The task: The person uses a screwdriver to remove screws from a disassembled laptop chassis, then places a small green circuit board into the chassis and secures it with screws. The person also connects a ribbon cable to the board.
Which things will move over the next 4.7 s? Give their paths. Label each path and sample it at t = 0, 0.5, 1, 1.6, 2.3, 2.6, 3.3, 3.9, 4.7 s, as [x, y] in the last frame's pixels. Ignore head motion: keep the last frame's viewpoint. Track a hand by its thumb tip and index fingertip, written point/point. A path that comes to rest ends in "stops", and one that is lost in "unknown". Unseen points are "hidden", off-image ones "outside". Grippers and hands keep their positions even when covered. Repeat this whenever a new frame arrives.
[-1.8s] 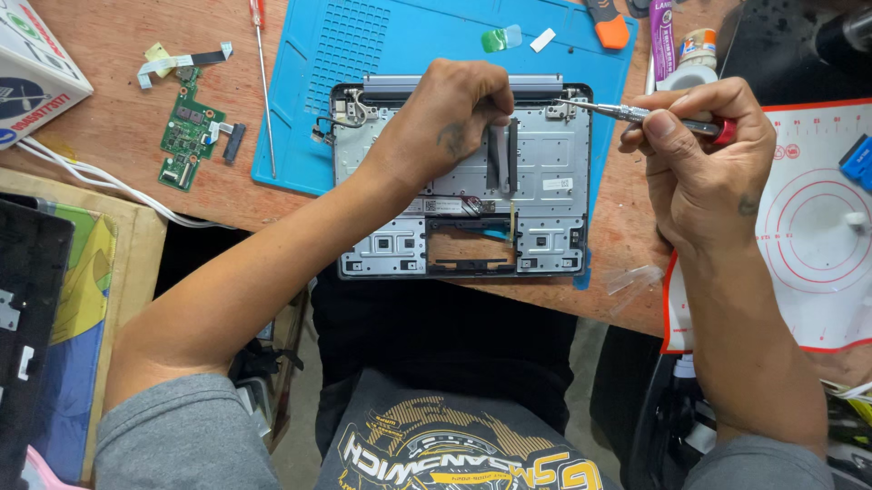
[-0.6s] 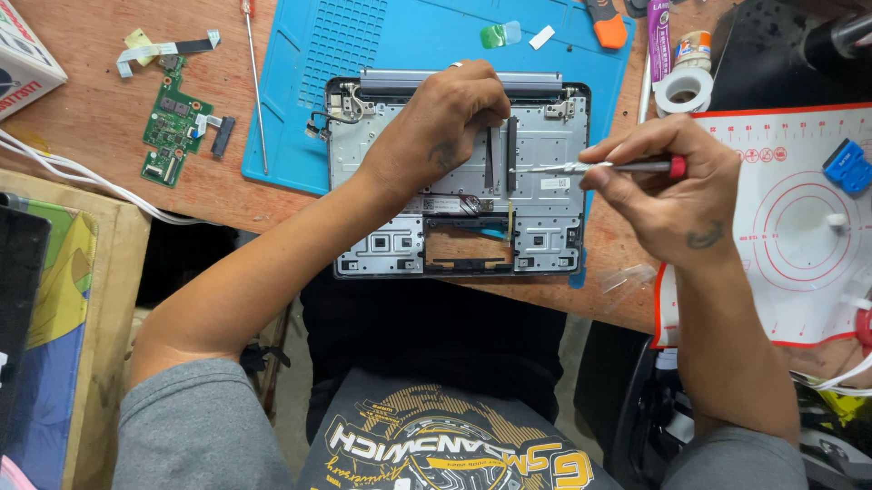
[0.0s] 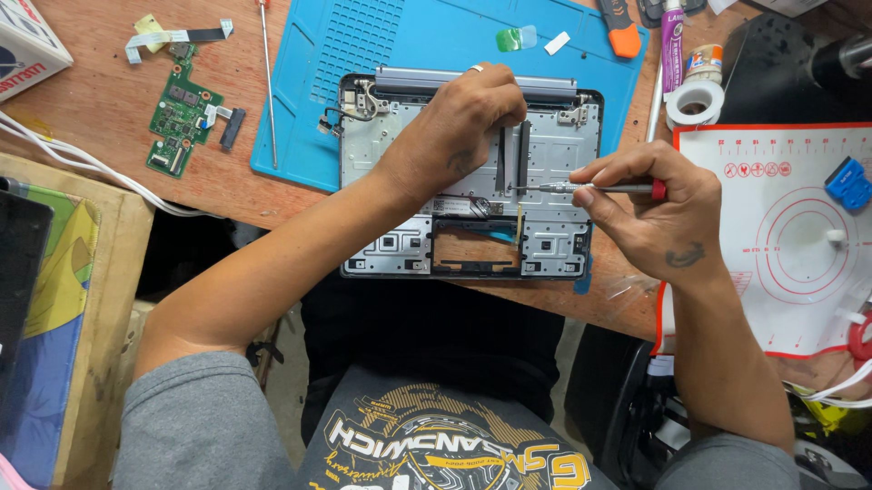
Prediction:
precision screwdriver with red cap: [591, 188] [589, 192] [580, 191] [579, 191] [573, 198] [562, 200] [533, 193] stops
right hand: [579, 189]/[603, 183] [580, 197]/[600, 191] [572, 199]/[590, 190] [573, 200]/[589, 189] [565, 205]/[578, 194] [550, 202]/[562, 183] [533, 208]/[519, 181] [526, 206]/[510, 184] [520, 209]/[513, 187]

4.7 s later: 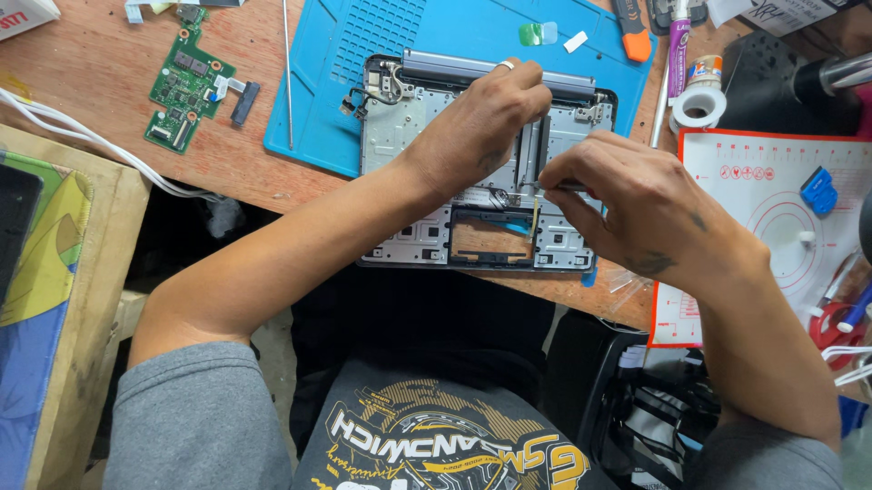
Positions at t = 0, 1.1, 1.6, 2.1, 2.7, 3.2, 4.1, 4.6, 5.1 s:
right hand: [554, 199]/[552, 177] [561, 202]/[567, 177] [559, 194]/[566, 172] [562, 201]/[562, 176] [563, 199]/[561, 175] [553, 193]/[569, 176] [539, 184]/[552, 170] [551, 173]/[561, 150] [550, 176]/[563, 154]

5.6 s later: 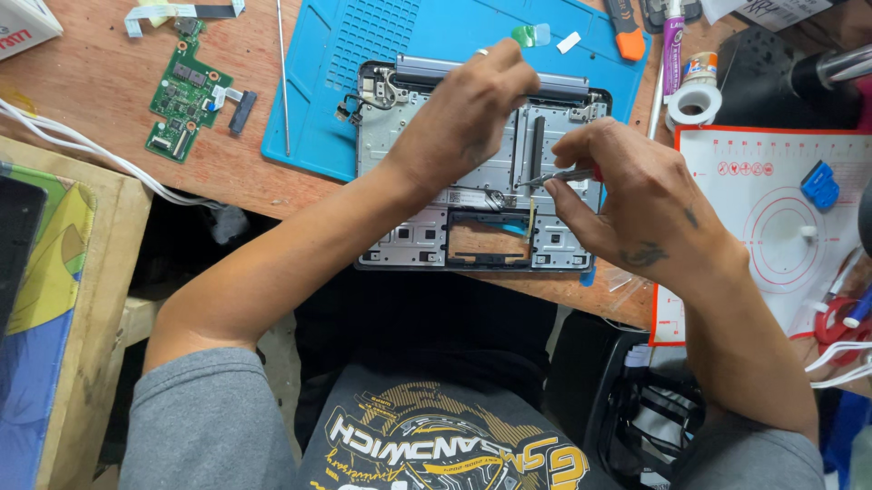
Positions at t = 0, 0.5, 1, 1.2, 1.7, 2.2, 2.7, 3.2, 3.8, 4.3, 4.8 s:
left hand: [506, 96]/[524, 92] [506, 100]/[508, 101] [537, 152]/[500, 122] [536, 150]/[498, 123] [537, 120]/[503, 113] [541, 115]/[504, 115] [542, 127]/[501, 119] [535, 140]/[501, 122] stops

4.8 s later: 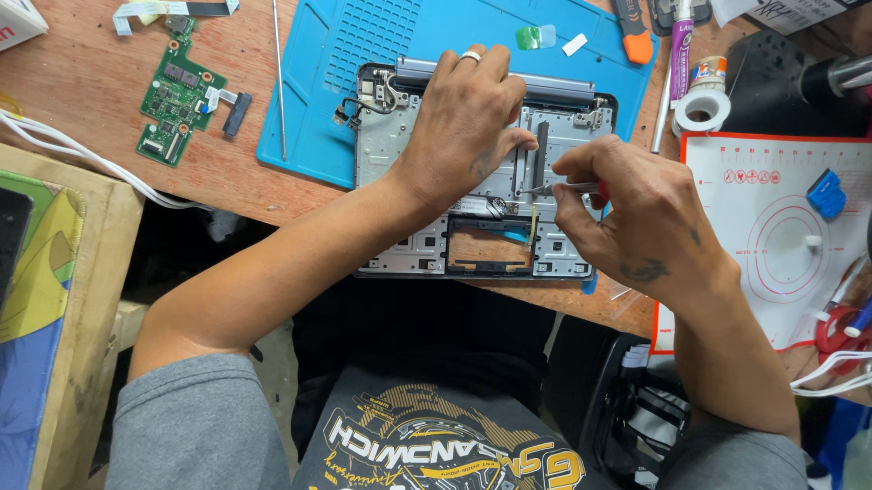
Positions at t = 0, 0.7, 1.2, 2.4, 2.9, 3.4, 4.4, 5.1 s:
precision screwdriver with red cap: [564, 188] [646, 128] outside outside [614, 68] [614, 70] [606, 86] [594, 98]
left hand: [538, 146]/[506, 125] [536, 147]/[503, 127] [532, 147]/[506, 117] [532, 107]/[504, 105] [532, 91]/[518, 66] [530, 80]/[519, 76] [530, 104]/[523, 89] [500, 85]/[512, 87]
right hand: [552, 186]/[565, 165] [596, 129]/[638, 104] outside outside [597, 71]/[630, 67] [597, 73]/[629, 66] [589, 83]/[627, 75] [568, 100]/[593, 90]

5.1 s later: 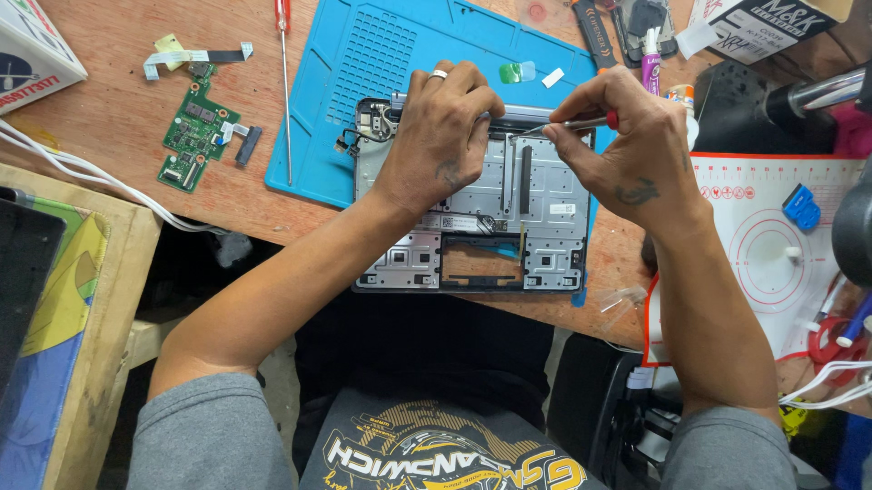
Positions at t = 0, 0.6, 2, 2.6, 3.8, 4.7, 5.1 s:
precision screwdriver with red cap: [570, 125] [542, 96] [553, 118] [561, 112] [555, 112] [555, 122] [560, 124]
left hand: [485, 117]/[496, 119] [470, 120]/[491, 117] [463, 116]/[495, 113] [463, 112]/[495, 111] [437, 61]/[467, 54] [422, 50]/[454, 44] [341, 14]/[373, 10]
right hand: [546, 128]/[568, 118] [512, 100]/[545, 78] [541, 126]/[543, 102] [533, 107]/[555, 89] [530, 111]/[550, 97] [541, 139]/[551, 109] [547, 130]/[557, 112]

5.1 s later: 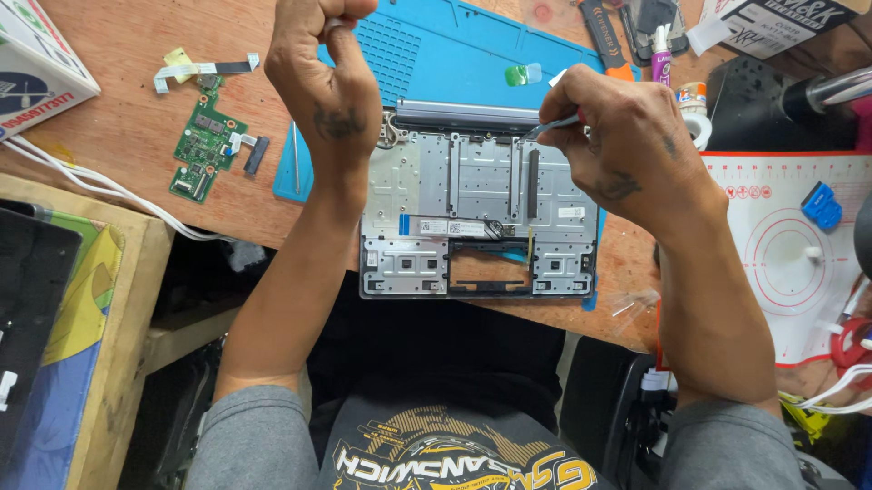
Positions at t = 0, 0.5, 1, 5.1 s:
left hand: [333, 19]/[365, 14] [318, 15]/[343, 17] [277, 7]/[307, 19] unknown
right hand: [546, 130]/[556, 112] [539, 121]/[565, 112] [540, 127]/[568, 112] [561, 116]/[573, 105]

